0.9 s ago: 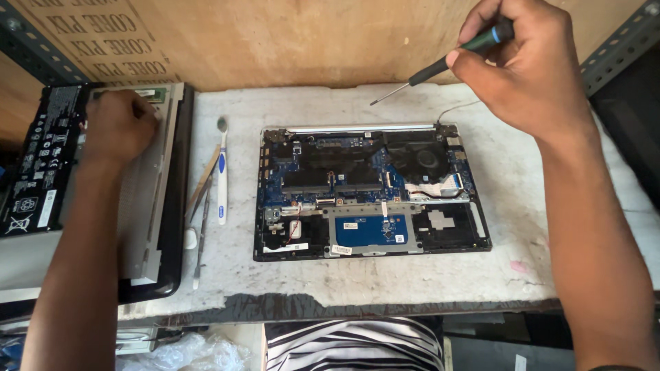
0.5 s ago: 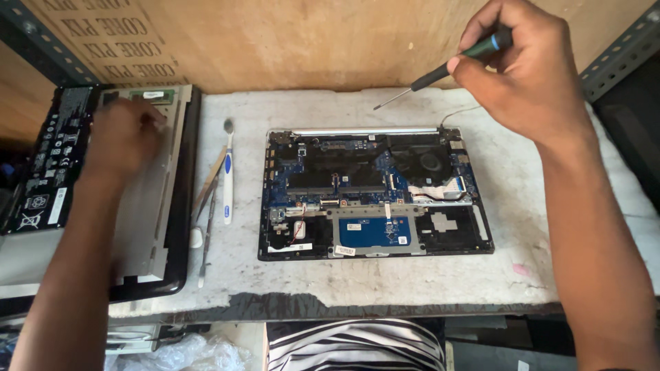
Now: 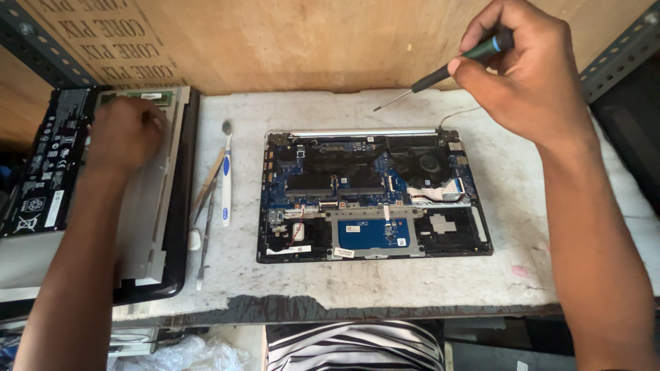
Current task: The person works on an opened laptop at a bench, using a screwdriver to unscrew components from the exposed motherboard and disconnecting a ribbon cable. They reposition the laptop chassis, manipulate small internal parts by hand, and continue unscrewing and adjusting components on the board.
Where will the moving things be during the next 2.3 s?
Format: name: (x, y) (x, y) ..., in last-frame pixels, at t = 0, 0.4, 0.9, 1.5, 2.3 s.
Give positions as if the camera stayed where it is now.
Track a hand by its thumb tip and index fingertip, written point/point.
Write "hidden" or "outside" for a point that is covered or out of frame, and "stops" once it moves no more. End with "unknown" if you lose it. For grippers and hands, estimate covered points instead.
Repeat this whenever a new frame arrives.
left hand: (151, 119)/(163, 114) (152, 120)/(164, 114) (243, 111)/(245, 106) (325, 124)/(315, 126) (329, 127)/(320, 130)
right hand: (453, 60)/(470, 45) (451, 61)/(468, 51) (516, 91)/(529, 79) (494, 131)/(506, 116) (482, 133)/(500, 115)

